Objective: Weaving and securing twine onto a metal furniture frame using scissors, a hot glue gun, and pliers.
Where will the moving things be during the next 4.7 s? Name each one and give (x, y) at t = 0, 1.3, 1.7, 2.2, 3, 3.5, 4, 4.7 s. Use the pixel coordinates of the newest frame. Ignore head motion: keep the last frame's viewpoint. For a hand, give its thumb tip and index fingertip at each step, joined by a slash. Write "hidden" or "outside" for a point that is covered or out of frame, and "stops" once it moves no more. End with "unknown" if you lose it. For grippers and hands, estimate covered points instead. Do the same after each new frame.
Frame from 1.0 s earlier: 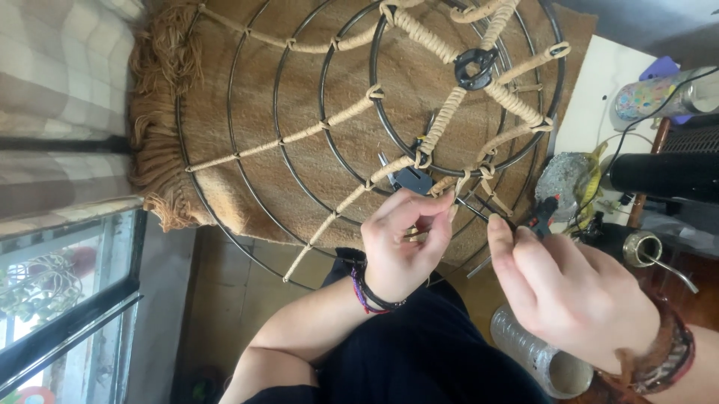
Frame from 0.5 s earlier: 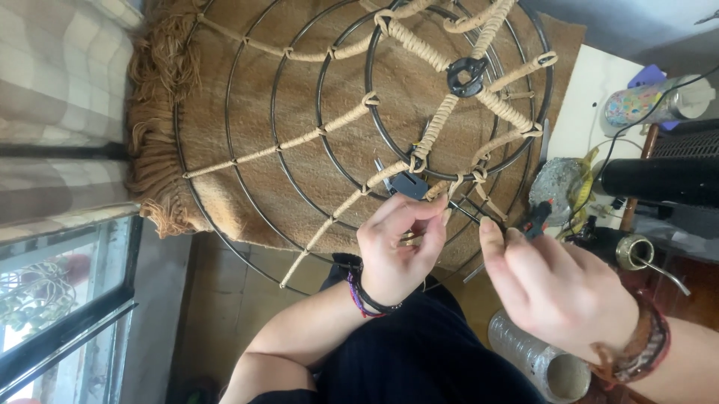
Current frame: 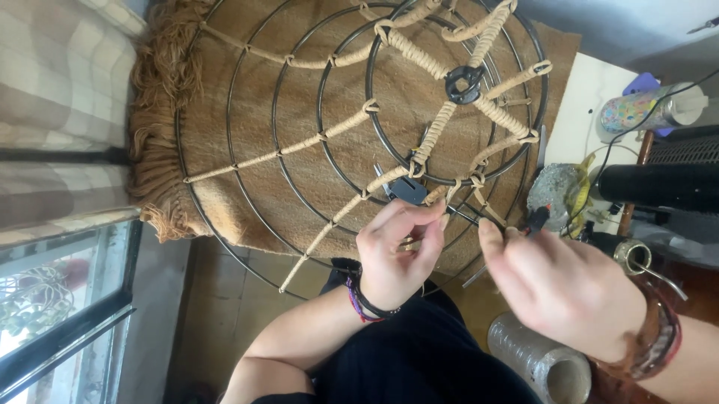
right hand: (503, 239)/(490, 225) (505, 232)/(488, 220) (516, 229)/(489, 217) (502, 231)/(490, 220) (517, 227)/(484, 211) (506, 229)/(485, 217) (503, 233)/(488, 216) (491, 240)/(490, 219)

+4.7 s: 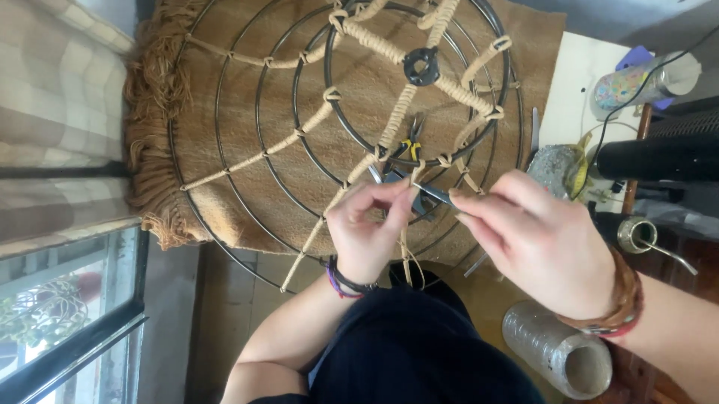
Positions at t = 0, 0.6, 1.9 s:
small metal scissors: (443, 196) (501, 209) hidden
blue-grey staple gun: (409, 193) (409, 193) (488, 257)
left hand: (412, 192)/(408, 194) (419, 204)/(397, 190) (424, 250)/(427, 239)
right hand: (462, 219)/(459, 198) (510, 222)/(507, 213) (506, 291)/(485, 249)

